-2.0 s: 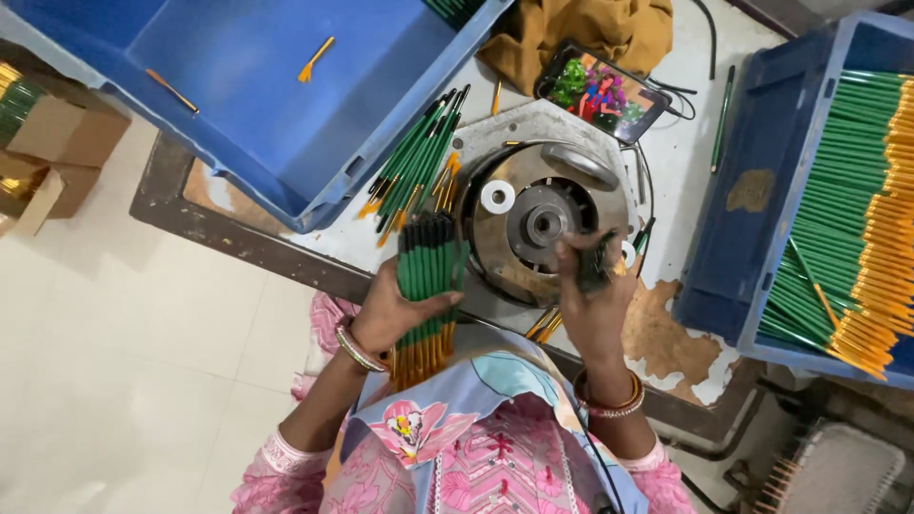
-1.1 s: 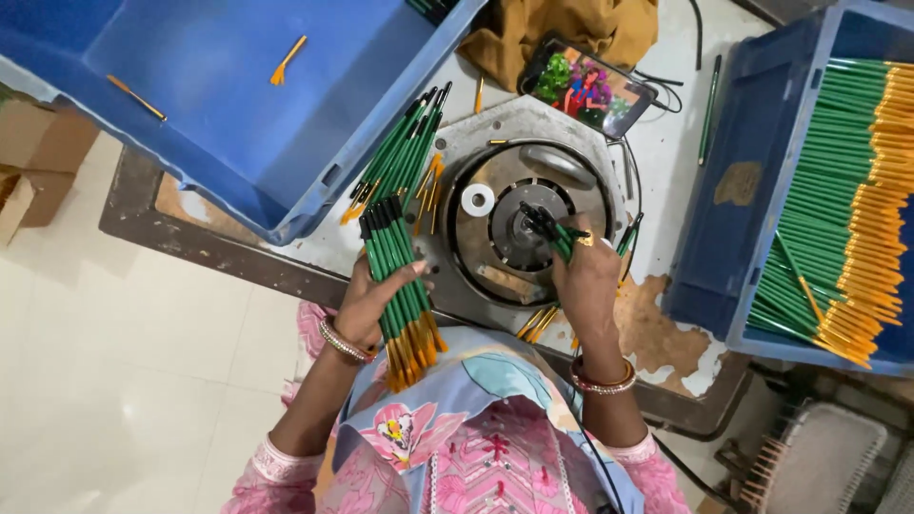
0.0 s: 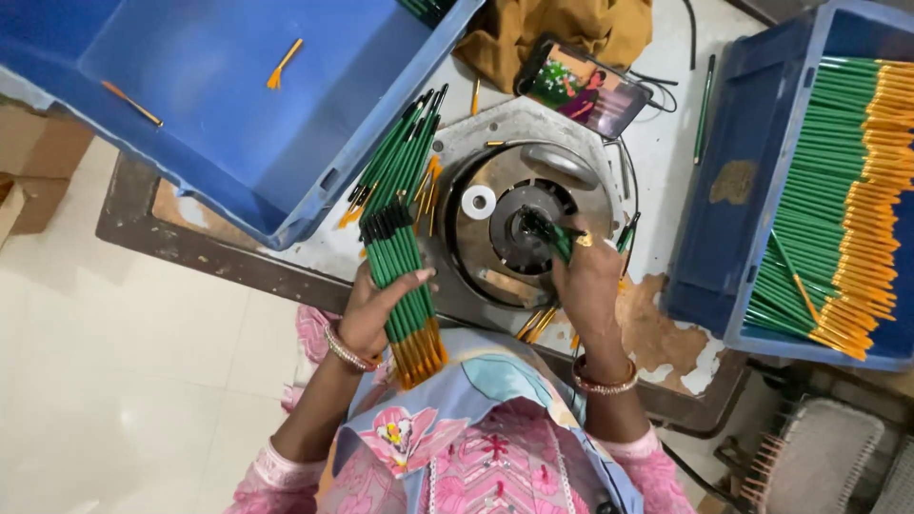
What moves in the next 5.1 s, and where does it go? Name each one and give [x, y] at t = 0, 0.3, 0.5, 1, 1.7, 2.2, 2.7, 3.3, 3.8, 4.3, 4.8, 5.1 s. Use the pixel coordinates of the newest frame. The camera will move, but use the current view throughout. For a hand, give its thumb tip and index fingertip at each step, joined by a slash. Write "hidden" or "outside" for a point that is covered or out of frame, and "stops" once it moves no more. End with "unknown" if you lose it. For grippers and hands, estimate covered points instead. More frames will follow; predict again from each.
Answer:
large bundle of green paintbrushes: [401, 293] [398, 287] [400, 288] [428, 297] [397, 285] [405, 305] [390, 302] [395, 295] [428, 308] [383, 290] [396, 285] [392, 294]
bundle of green paintbrushes: [551, 234] [558, 232] [548, 232] [524, 289] [554, 231] [573, 283] [645, 274] [549, 232] [533, 290] [691, 263] [552, 236] [548, 233]
left hand: [420, 277]/[416, 256] [416, 267]/[411, 250] [417, 266]/[414, 249] [455, 320]/[457, 280] [418, 267]/[413, 244] [437, 318]/[430, 295] [408, 287]/[404, 273] [416, 283]/[415, 269] [455, 330]/[453, 280] [404, 268]/[401, 259] [420, 272]/[413, 254] [412, 279]/[405, 269]
right hand: [561, 251]/[568, 225] [554, 248]/[562, 223] [546, 244]/[559, 222] [501, 302]/[514, 275] [556, 250]/[565, 225] [536, 266]/[552, 255] [608, 254]/[629, 254] [543, 241]/[556, 225] [515, 295]/[524, 271] [635, 249]/[646, 255] [557, 250]/[570, 218] [546, 243]/[559, 219]

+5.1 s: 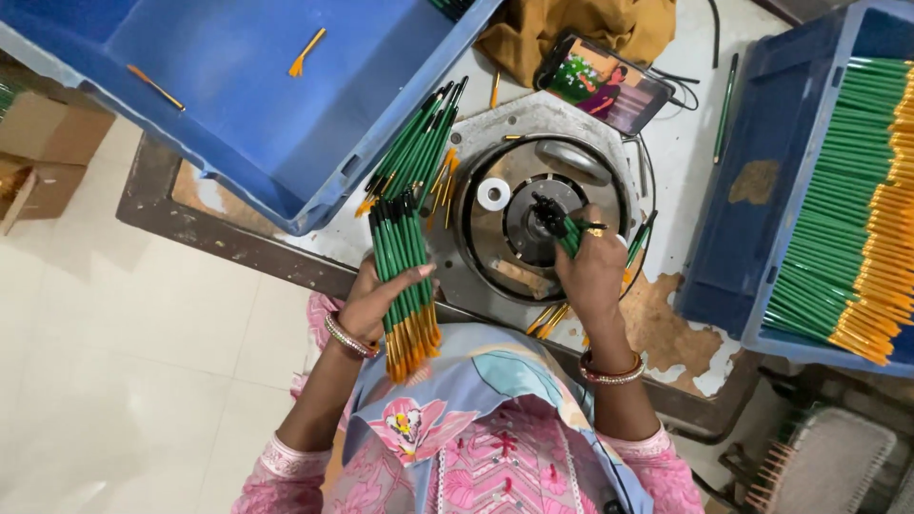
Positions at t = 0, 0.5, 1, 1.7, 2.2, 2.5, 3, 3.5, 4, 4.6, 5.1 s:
large bundle of green paintbrushes: [404, 286] [436, 288] [417, 274] [425, 291] [414, 282] [422, 274] [417, 288] [422, 283] [419, 281] [441, 280] [458, 292]
bundle of green paintbrushes: [561, 228] [580, 285] [566, 229] [564, 280] [602, 250] [567, 233] [580, 240] [694, 286] [565, 232] [608, 268] [585, 276]
left hand: [424, 271]/[418, 261] [469, 305]/[464, 275] [442, 268]/[431, 252] [456, 310]/[444, 291] [438, 283]/[431, 261] [446, 272]/[438, 260] [441, 294]/[436, 271] [444, 285]/[442, 253] [441, 273]/[436, 252] [467, 293]/[464, 275] [484, 324]/[480, 290]
right hand: [559, 239]/[573, 215] [538, 291]/[553, 274] [562, 250]/[573, 222] [545, 252]/[568, 245] [590, 253]/[613, 233] [565, 245]/[579, 224] [555, 247]/[576, 226] [640, 250]/[655, 250] [565, 248]/[577, 224] [572, 252]/[581, 259] [547, 261]/[557, 259]

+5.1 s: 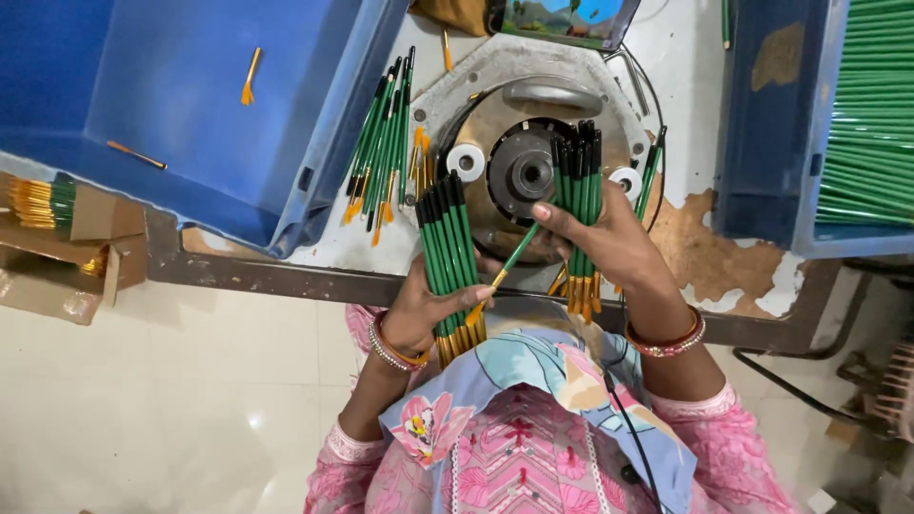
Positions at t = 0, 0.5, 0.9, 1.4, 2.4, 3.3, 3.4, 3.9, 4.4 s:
large bundle of green paintbrushes: [451, 266] [452, 272] [423, 267] [415, 268] outside [244, 9] [231, 16] outside [196, 13]
bundle of green paintbrushes: [580, 217] [568, 229] [566, 249] outside hidden hidden hidden hidden hidden
left hand: [484, 292]/[476, 259] [491, 305]/[475, 260] [436, 264]/[429, 227] [429, 251]/[424, 230] outside [311, 11]/outside [298, 17]/outside outside outside
right hand: [534, 211]/[547, 206] [529, 214]/[529, 205] [540, 260]/[540, 248] [872, 41]/outside [848, 141]/[852, 145] [853, 150]/[862, 156] [850, 148]/[861, 155] [840, 150]/[850, 155] [852, 151]/[866, 153]

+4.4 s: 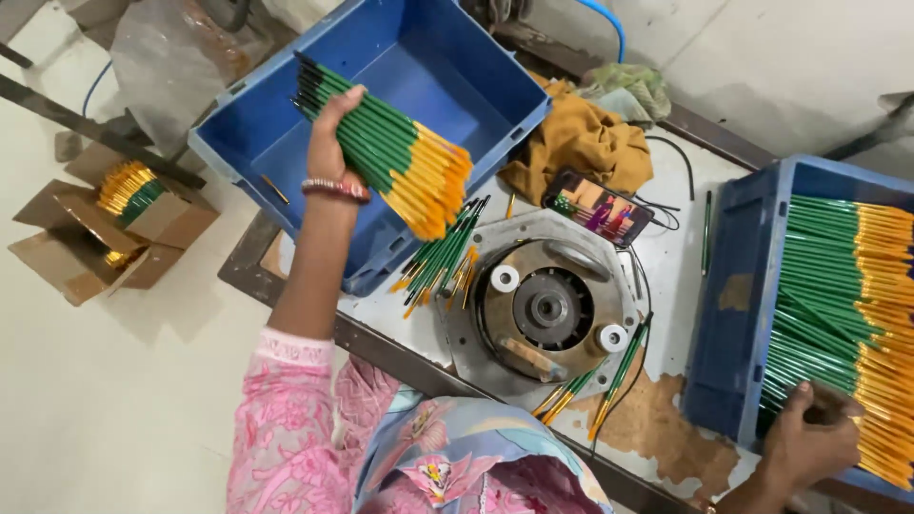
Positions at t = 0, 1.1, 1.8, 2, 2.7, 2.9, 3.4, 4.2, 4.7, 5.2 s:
large bundle of green paintbrushes: [383, 147] [423, 379] [435, 372] [438, 372] [433, 357] [435, 374] [440, 375] [434, 361] [431, 376] [439, 376]
small bunch of green paintbrushes: hidden [635, 340] [575, 322] [576, 323] [666, 346] [595, 336] [576, 332] [674, 350] [572, 330] [592, 324]
left hand: [354, 91]/[360, 95] [433, 353]/[443, 335] [456, 347]/[452, 325] [457, 355]/[453, 319] [457, 341]/[453, 319] [453, 357]/[450, 327] [463, 359]/[459, 332] [463, 349]/[457, 319] [452, 358]/[449, 330] [464, 363]/[455, 328]
right hand: [802, 397]/[813, 403] [658, 337]/[648, 339] [572, 323]/[578, 324] [570, 319]/[577, 320] [658, 336]/[651, 343] [592, 340]/[596, 331] [566, 335]/[572, 319] [651, 332]/[648, 340] [570, 337]/[574, 322] [573, 321]/[572, 316]

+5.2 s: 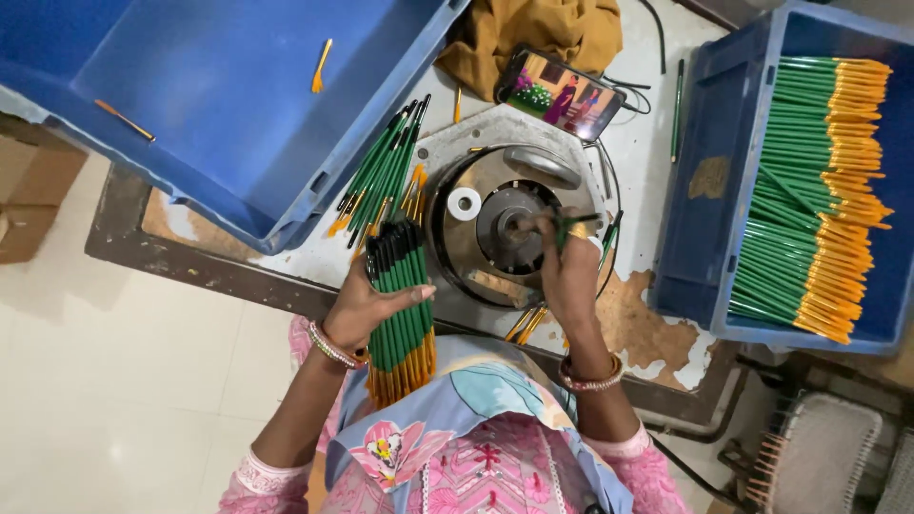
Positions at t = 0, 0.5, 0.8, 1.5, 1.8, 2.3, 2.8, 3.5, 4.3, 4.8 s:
large bundle of green paintbrushes: [400, 311] [398, 306] [393, 310] [401, 315] [430, 304] [394, 310] [396, 310] [391, 307] [398, 308] [402, 305]
small bunch of green paintbrushes: [563, 226] [636, 258] [557, 244] [538, 233] [499, 297] [537, 243] [533, 234] [663, 266] [532, 235] [610, 262]
left hand: [426, 293]/[409, 254] [429, 290]/[418, 259] [401, 280]/[398, 259] [419, 293]/[400, 248] [456, 318]/[451, 261] [410, 284]/[405, 255] [410, 287]/[402, 258] [412, 278]/[410, 258] [418, 294]/[409, 269] [430, 298]/[415, 259]
right hand: [541, 225]/[540, 220] [592, 248]/[594, 253] [551, 254]/[554, 241] [534, 245]/[537, 225] [476, 309]/[486, 282] [535, 252]/[536, 229] [528, 239]/[536, 224] [619, 247]/[626, 249] [529, 247]/[536, 217] [566, 263]/[568, 255]

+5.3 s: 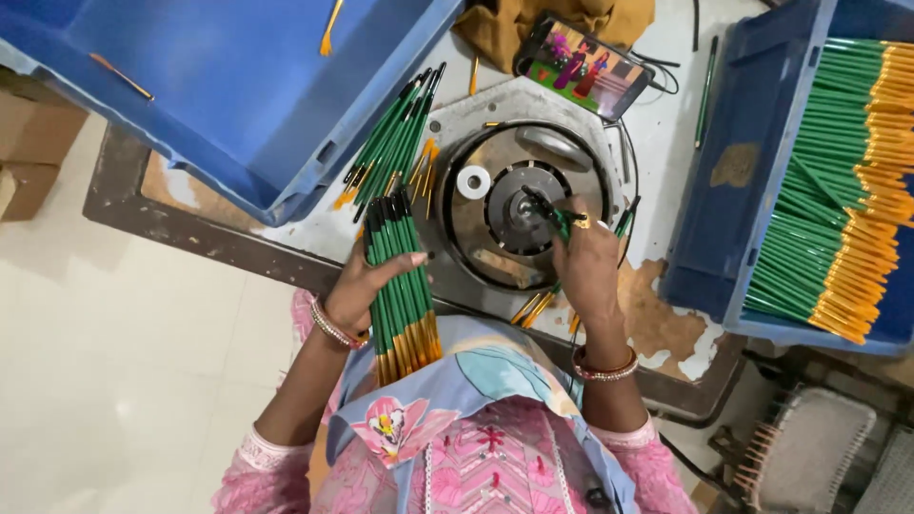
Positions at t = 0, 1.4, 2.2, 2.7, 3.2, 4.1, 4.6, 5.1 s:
large bundle of green paintbrushes: [400, 288] [399, 291] [435, 301] [401, 297] [401, 292] [402, 291] [397, 290] [411, 298]
small bunch of green paintbrushes: [554, 217] [554, 222] [499, 293] [550, 235] [546, 225] [688, 292] [549, 227] [532, 281]
left hand: [415, 267]/[410, 246] [416, 268]/[411, 245] [460, 315]/[457, 255] [419, 277]/[413, 257] [421, 273]/[412, 252] [422, 260]/[421, 236] [417, 268]/[411, 244] [444, 300]/[434, 262]
right hand: [557, 240]/[572, 205] [551, 244]/[557, 215] [488, 295]/[500, 270] [550, 246]/[563, 213] [541, 235]/[554, 216] [645, 267]/[656, 273] [545, 243]/[554, 221] [503, 268]/[522, 249]

